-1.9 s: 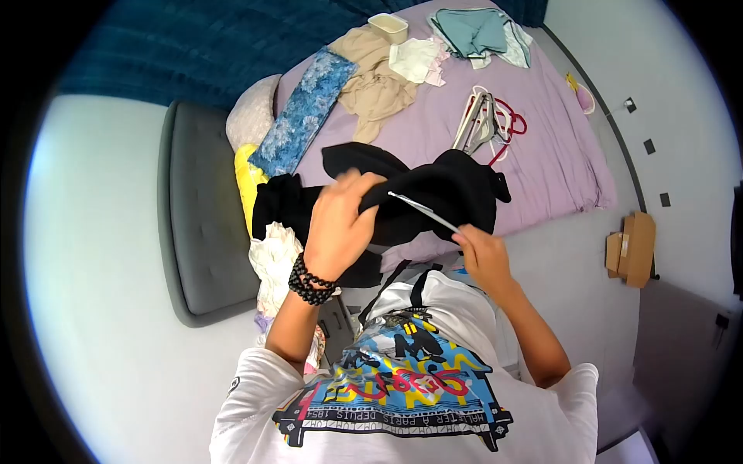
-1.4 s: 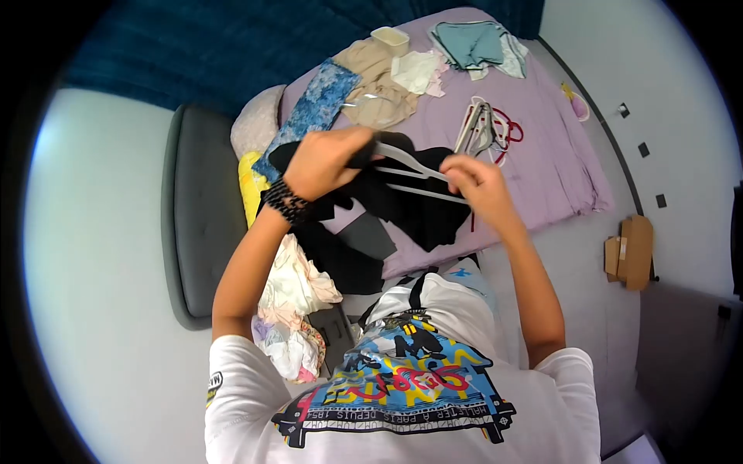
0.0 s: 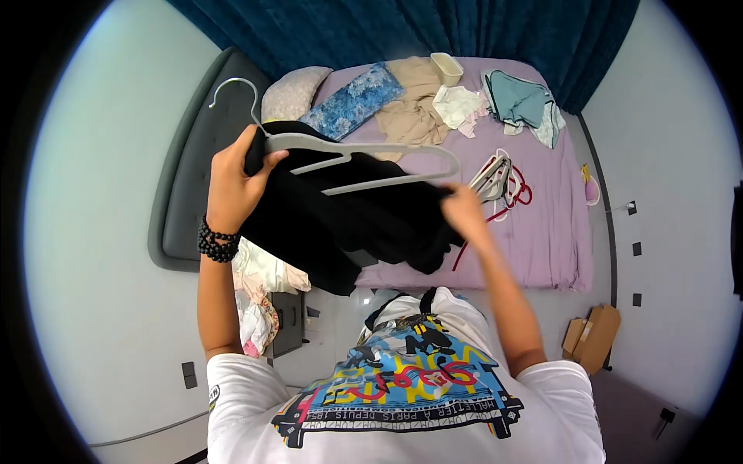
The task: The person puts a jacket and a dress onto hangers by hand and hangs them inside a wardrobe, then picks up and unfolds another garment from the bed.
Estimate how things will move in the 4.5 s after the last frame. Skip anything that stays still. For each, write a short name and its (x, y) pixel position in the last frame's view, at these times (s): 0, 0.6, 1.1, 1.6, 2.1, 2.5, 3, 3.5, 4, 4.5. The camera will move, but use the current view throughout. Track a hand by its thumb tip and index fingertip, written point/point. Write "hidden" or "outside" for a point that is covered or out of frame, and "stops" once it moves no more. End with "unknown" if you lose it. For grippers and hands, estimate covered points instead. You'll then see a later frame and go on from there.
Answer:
black jacket: (342, 218) (401, 205) (425, 197) (408, 168) (409, 165) (407, 165) (415, 129) (341, 130) (265, 158) (392, 460)
gray plastic hanger: (290, 157) (330, 149) (416, 146) (375, 107) (389, 89) (373, 78) (385, 25) (349, 28) (296, 78) outside
left hand: (283, 152)/(263, 137) (320, 143)/(302, 132) (388, 151)/(390, 115) (366, 117)/(355, 91) (292, 114)/(285, 109) (310, 101)/(290, 101) (305, 27)/(294, 35) (285, 9)/(282, 31) unknown
right hand: (449, 198)/(450, 184) (546, 117)/(528, 90) (446, 139)/(445, 95) (467, 128)/(485, 84) (498, 104)/(525, 88) (541, 112)/(541, 92) outside (335, 307)/(400, 160) unknown

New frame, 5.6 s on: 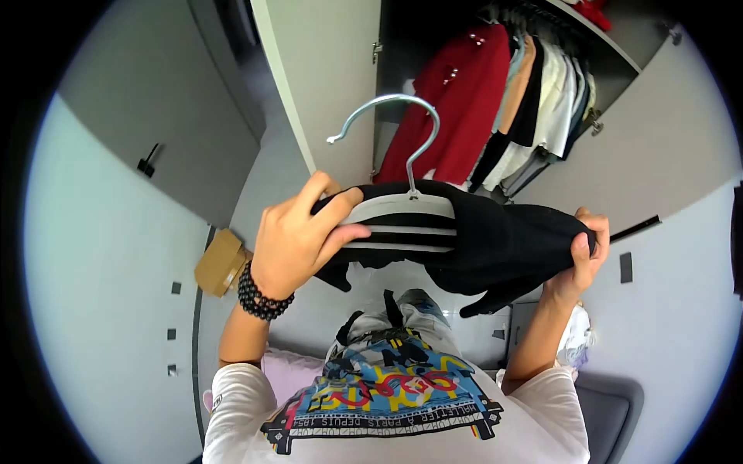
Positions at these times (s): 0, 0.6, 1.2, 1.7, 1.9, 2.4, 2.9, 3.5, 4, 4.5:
black jacket: (470, 249) (441, 289) (458, 239) (452, 151) (456, 125) (447, 99) (446, 97) (443, 69) (447, 97) (549, 109)
gray plastic hanger: (406, 220) (439, 199) (512, 148) (440, 59) (445, 45) (453, 9) hidden hidden hidden hidden
left hand: (368, 227)/(355, 200) (382, 162)/(355, 148) (495, 106)/(484, 89) (417, 118)/(421, 118) (416, 156)/(417, 155) (392, 179)/(393, 179) (421, 157)/(422, 157) (442, 0)/outside (483, 25)/(484, 20) (545, 46)/(557, 45)
right hand: (579, 233)/(575, 227) (592, 314)/(587, 309) (534, 307)/(524, 263) (481, 85)/(476, 74) (485, 42)/(480, 40) (492, 3)/(492, 1) (475, 23)/(480, 23) (468, 97)/(471, 78) (473, 314)/(472, 318) (416, 346)/(408, 342)

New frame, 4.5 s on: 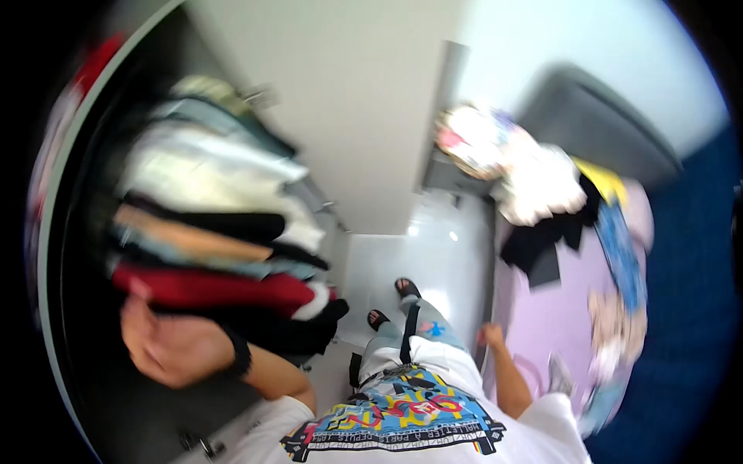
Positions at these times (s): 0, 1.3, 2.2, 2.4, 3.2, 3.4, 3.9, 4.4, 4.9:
long black garment: (546, 238) (546, 238) (546, 238) (554, 227) (546, 281) (564, 277) (560, 282) (547, 271) (640, 255)
gray plastic hanger: hidden (549, 378) (573, 361) (587, 337) (585, 325) (583, 316) (597, 303) (579, 336) (655, 300)
left hand: (147, 344)/(126, 306) (522, 263)/(515, 262) (552, 241)/(544, 225) (549, 239)/(542, 230) (499, 317)/(495, 313) (549, 300)/(546, 297) (583, 260)/(589, 251) (568, 237)/(568, 224) (668, 240)/(665, 237)
right hand: (484, 325)/(480, 334) (536, 366)/(532, 371) (562, 363)/(561, 362) (571, 346)/(570, 343) (571, 330)/(568, 327) (567, 312)/(564, 309) (590, 299)/(586, 303) (569, 340)/(561, 343) (640, 315)/(635, 316)

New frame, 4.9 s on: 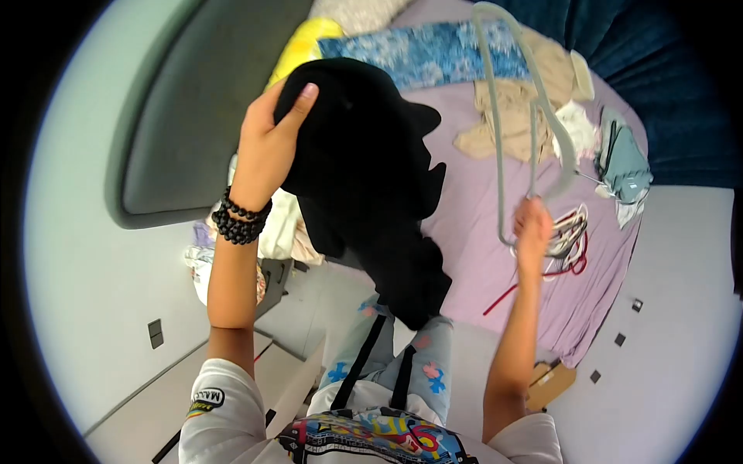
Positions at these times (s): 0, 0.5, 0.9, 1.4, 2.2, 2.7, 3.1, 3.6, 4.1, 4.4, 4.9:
long black garment: (366, 180) (240, 389) (155, 294) (281, 361) (258, 330) (237, 379) (265, 330) (251, 302) (287, 376) (403, 436) outside
gray plastic hanger: (528, 128) (354, 317) (355, 345) outside hidden hidden hidden hidden hidden outside hidden
right hand: (533, 200)/(523, 220) (445, 332)/(463, 334) (345, 307)/(353, 304) (476, 445)/(496, 405) (668, 290)/(662, 277) (351, 279)/(470, 247) (369, 269)/(419, 238) (471, 256)/(548, 202) unknown

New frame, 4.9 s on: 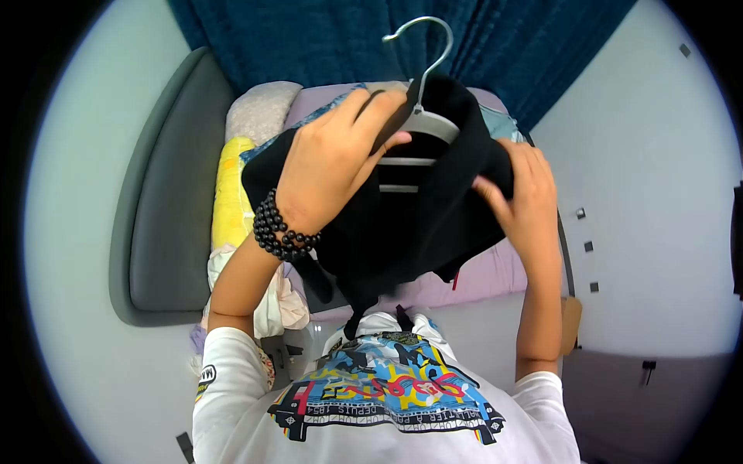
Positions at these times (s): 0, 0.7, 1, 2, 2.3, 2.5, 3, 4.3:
long black garment: (406, 220) (566, 334) (607, 395) (621, 413) (598, 461) outside outside outside
gray plastic hanger: (418, 145) (583, 261) (634, 335) (642, 432) outside outside outside hidden
left hand: (404, 136)/(398, 100) (559, 248)/(572, 206) (626, 304)/(646, 282) (663, 365)/(665, 352) (625, 427)/(630, 423) outside outside outside
right hand: (484, 177)/(508, 141) (626, 304)/(627, 310) (621, 397)/(632, 386) outside outside outside outside unknown

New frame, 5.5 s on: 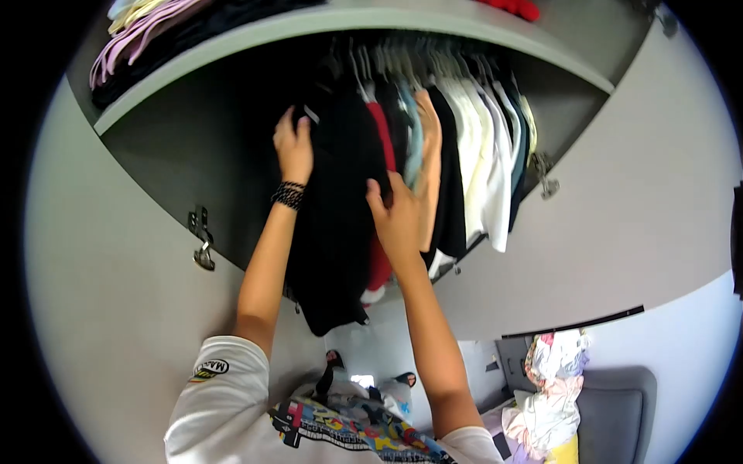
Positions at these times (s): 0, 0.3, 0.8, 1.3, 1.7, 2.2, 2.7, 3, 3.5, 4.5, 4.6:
long black garment: (334, 209) (329, 236) (339, 255) hidden hidden hidden hidden hidden hidden hidden hidden
cream satin garment: (548, 420) (548, 420) (548, 420) (548, 420) (548, 420) (546, 428) (545, 428) outside outside outside outside
peach garment: (517, 418) (517, 418) (517, 418) (517, 418) (517, 418) (542, 401) (530, 412) (522, 441) outside outside outside
left hand: (303, 117)/(292, 107) (316, 262)/(315, 253) (384, 324)/(378, 331) (480, 359)/(476, 356) (531, 404)/(537, 401) (539, 419)/(540, 416) (504, 447)/(503, 445) (510, 457)/(510, 458) outside outside outside
right hand: (374, 187)/(383, 192) (406, 368)/(409, 365) outside/(496, 462) (375, 447)/(374, 443) (484, 440)/(480, 438) (494, 433)/(491, 431) (527, 432)/(524, 438) outside outside outside outside

